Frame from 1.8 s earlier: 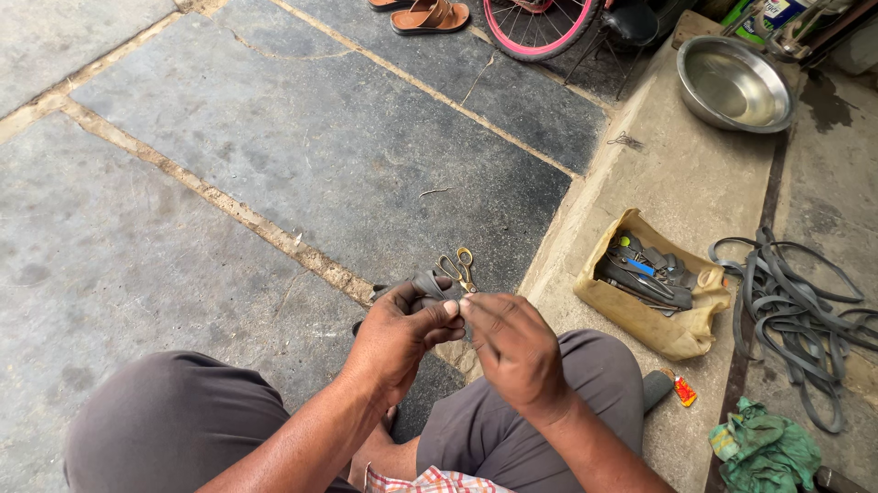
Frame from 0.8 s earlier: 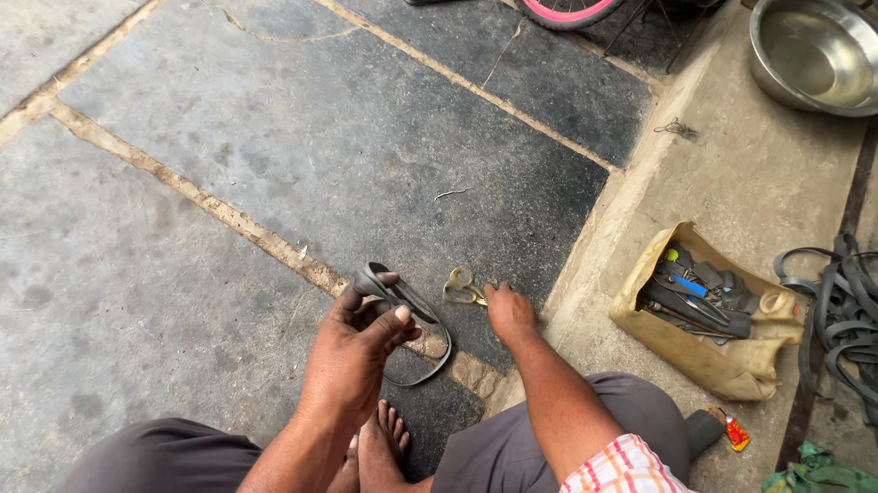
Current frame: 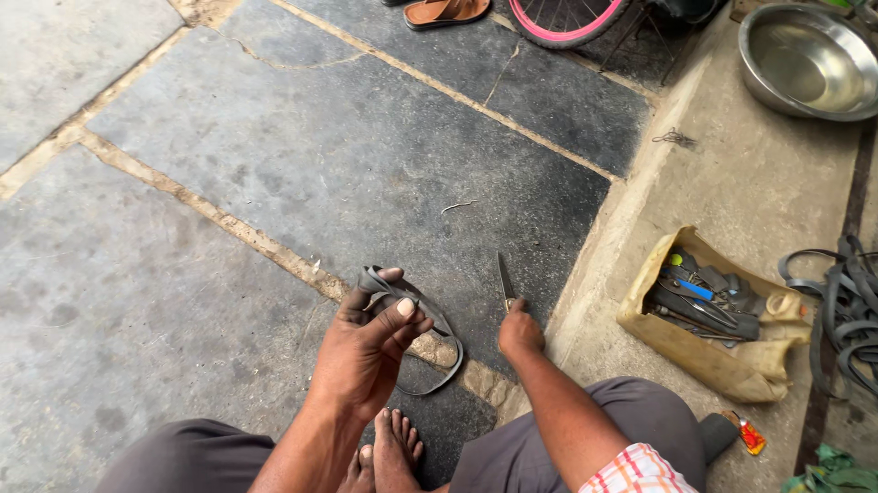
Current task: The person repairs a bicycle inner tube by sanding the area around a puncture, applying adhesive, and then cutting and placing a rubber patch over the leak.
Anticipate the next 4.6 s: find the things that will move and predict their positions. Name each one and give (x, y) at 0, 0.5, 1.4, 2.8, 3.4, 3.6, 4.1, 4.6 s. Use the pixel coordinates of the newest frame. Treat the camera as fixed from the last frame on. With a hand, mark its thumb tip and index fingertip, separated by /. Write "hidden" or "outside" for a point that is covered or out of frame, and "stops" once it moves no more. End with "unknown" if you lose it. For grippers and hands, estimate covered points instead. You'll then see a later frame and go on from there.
scissors with brass handles: (509, 297) (514, 295) (518, 390) outside stops
narrow black rubber strip: (423, 303) (415, 290) (445, 316) (476, 345) (516, 371) (532, 402) (534, 388) (528, 397)
left hand: (407, 303)/(401, 274) (413, 297)/(409, 261) (450, 314)/(444, 286) (466, 358)/(474, 334) (498, 393)/(520, 369) (512, 416)/(525, 391) (523, 403)/(524, 395) (523, 420)/(524, 407)
right hand: (515, 315)/(524, 297) (500, 324)/(519, 313) (472, 414)/(505, 347) outside (580, 395)/(581, 356) (569, 359)/(548, 322) (561, 383)/(572, 333) (540, 406)/(545, 392)

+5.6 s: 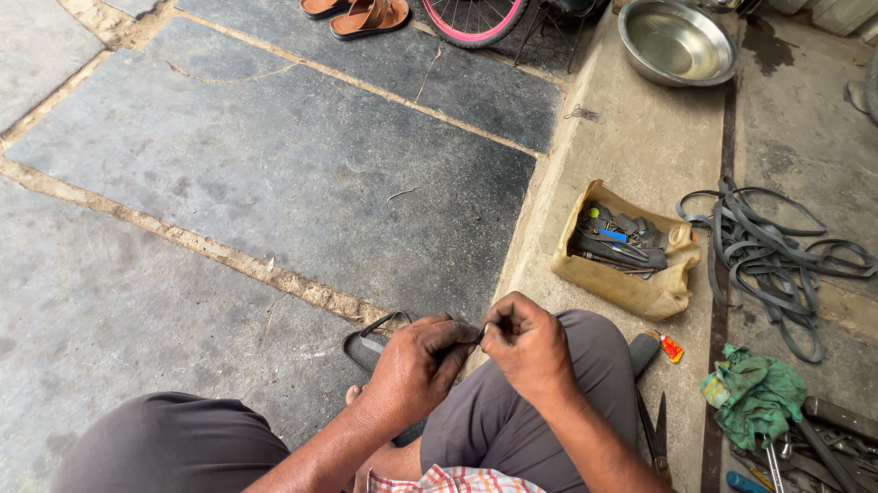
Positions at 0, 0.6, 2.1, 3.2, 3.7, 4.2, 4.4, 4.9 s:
narrow black rubber strip: (473, 336) (459, 328) (463, 355) (471, 326) (402, 333) (459, 344) (484, 328) (477, 318)
left hand: (464, 351)/(470, 337) (462, 342)/(465, 345) (465, 353)/(471, 366) (442, 321)/(462, 322) (376, 269)/(395, 250) (450, 349)/(459, 361) (445, 359)/(440, 372) (394, 350)/(391, 359)
right hand: (488, 329)/(492, 324) (463, 344)/(466, 315) (472, 327)/(450, 330) (472, 331)/(475, 283) (430, 413)/(429, 400) (468, 307)/(444, 296) (508, 284)/(496, 262) (560, 271)/(539, 252)

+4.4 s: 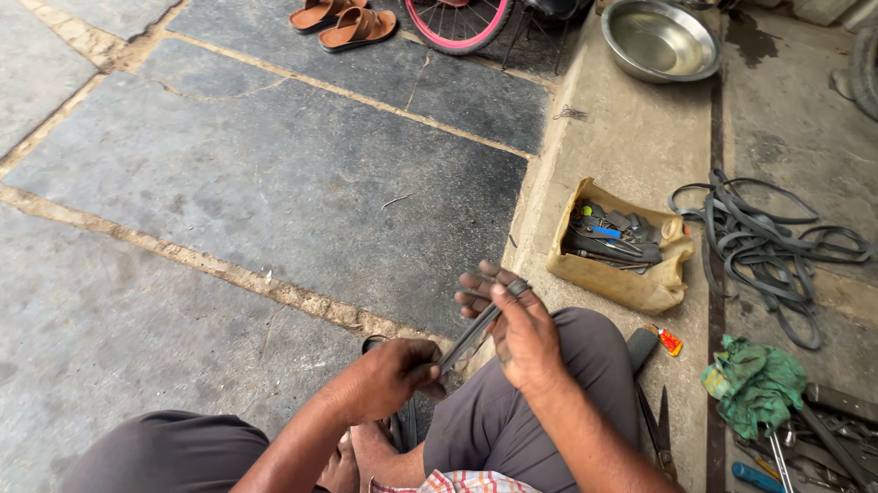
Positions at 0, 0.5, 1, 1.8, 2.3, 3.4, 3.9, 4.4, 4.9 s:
narrow black rubber strip: (473, 333) (466, 323) (462, 329) (493, 299) (483, 308) (462, 325) (468, 323) (468, 325) (451, 329)
left hand: (436, 366)/(432, 379) (385, 359)/(383, 369) (441, 349)/(438, 350) (342, 334)/(336, 333) (395, 338)/(396, 340) (427, 345)/(424, 334) (434, 353)/(435, 340) (435, 355)/(438, 351) (425, 331)/(426, 333)
right hand: (495, 288)/(482, 266) (544, 273)/(523, 255) (492, 293)/(465, 279) (665, 236)/(649, 218) (620, 243)/(582, 236) (438, 340)/(443, 324) (449, 342)/(456, 333) (451, 342)/(458, 334) (469, 331)/(487, 317)

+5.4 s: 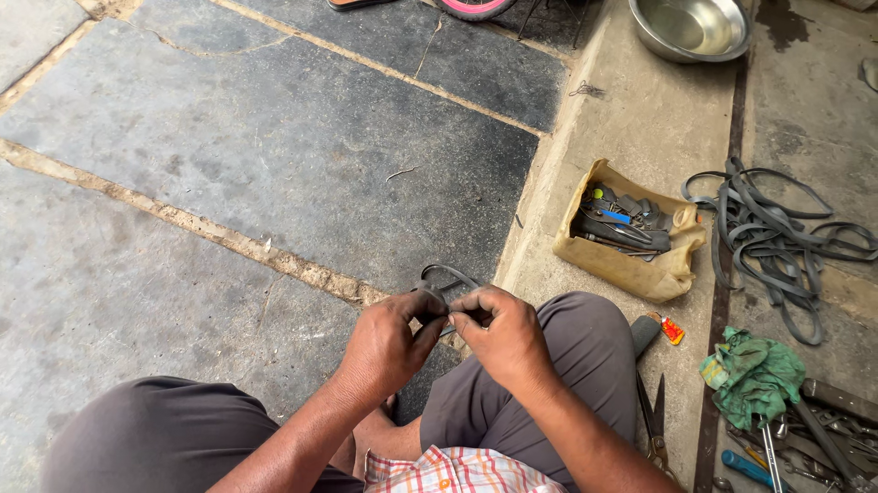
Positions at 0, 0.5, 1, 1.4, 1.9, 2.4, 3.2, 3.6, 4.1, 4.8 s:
narrow black rubber strip: (442, 293) (452, 294) (453, 319) (450, 293) (453, 299) (452, 299) (451, 298) (452, 301) stops
left hand: (442, 324)/(438, 314) (448, 340)/(448, 329) (436, 340)/(437, 337) (440, 328)/(438, 321) (447, 337)/(452, 326) (452, 332)/(445, 327) (448, 333)/(444, 323) (451, 337)/(451, 325) (446, 329)/(444, 329) (446, 330)/(439, 320)
right hand: (456, 318)/(458, 308) (466, 328)/(474, 322) (498, 298)/(499, 284) (451, 322)/(453, 304) (468, 324)/(472, 314) (464, 323)/(464, 313) (457, 326)/(457, 310) (469, 321)/(474, 314) (460, 316)/(460, 308) (459, 316)/(456, 305)

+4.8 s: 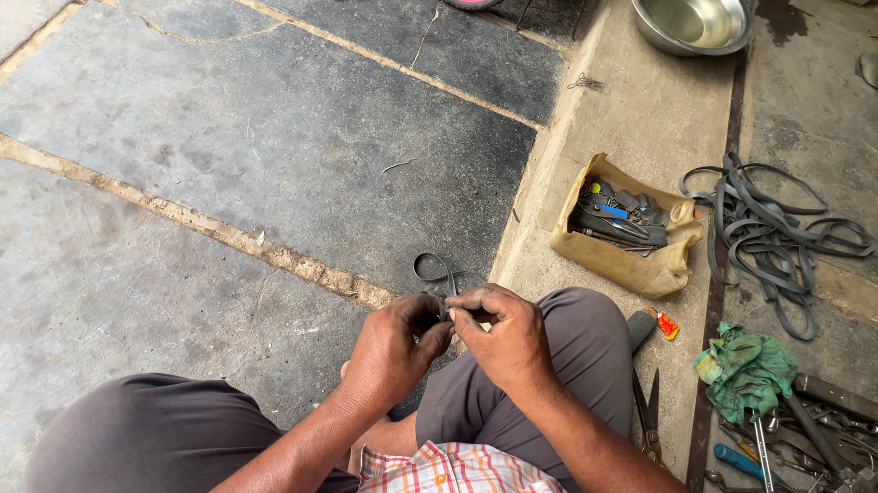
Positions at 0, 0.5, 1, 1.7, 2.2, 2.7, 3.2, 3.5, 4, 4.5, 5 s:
narrow black rubber strip: (447, 301) (450, 301) (456, 314) (454, 309) (461, 315) (466, 321) (456, 314) (451, 308) (454, 301) (452, 306) (449, 312)
left hand: (445, 326)/(438, 316) (444, 337)/(449, 326) (448, 352)/(453, 345) (455, 331)/(458, 330) (469, 346)/(469, 339) (468, 348)/(460, 348) (450, 320)/(463, 332) (450, 322)/(454, 325) (449, 325)/(453, 320) (448, 315)/(452, 321) (442, 308)/(446, 317)
right hand: (458, 311)/(455, 300) (467, 318)/(471, 306) (474, 313)/(476, 302) (460, 316)/(457, 305) (470, 308)/(470, 314) (471, 300)/(464, 307) (468, 310)/(457, 303) (465, 316)/(458, 307) (462, 322)/(461, 304) (464, 326)/(468, 314) (470, 318)/(472, 314)

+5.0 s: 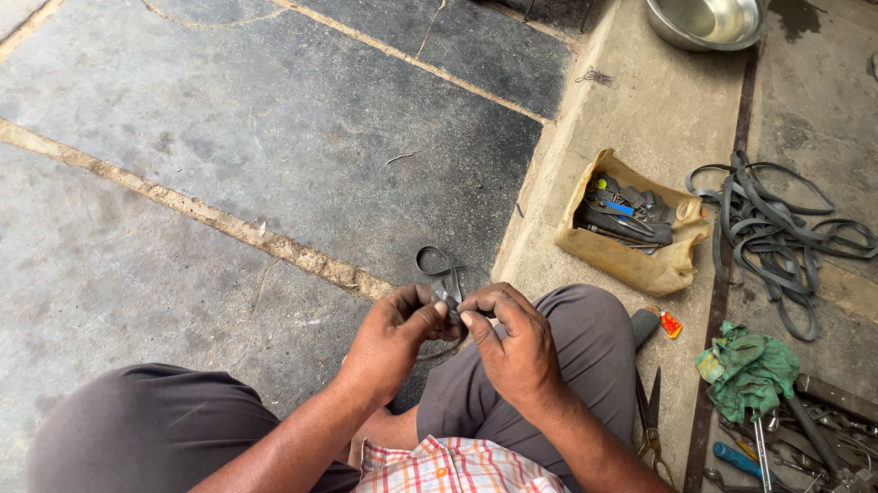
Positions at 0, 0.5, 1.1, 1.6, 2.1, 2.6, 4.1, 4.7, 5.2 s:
narrow black rubber strip: (449, 305) (450, 313) (456, 318) (462, 318) (464, 319) (457, 317) stops
left hand: (441, 302)/(446, 310) (434, 303)/(440, 314) (438, 308)/(444, 319) (464, 339)/(458, 341) (466, 346)/(456, 345) (460, 334)/(458, 334) (456, 348)/(455, 347) (455, 341)/(459, 328) (455, 333)/(457, 335)

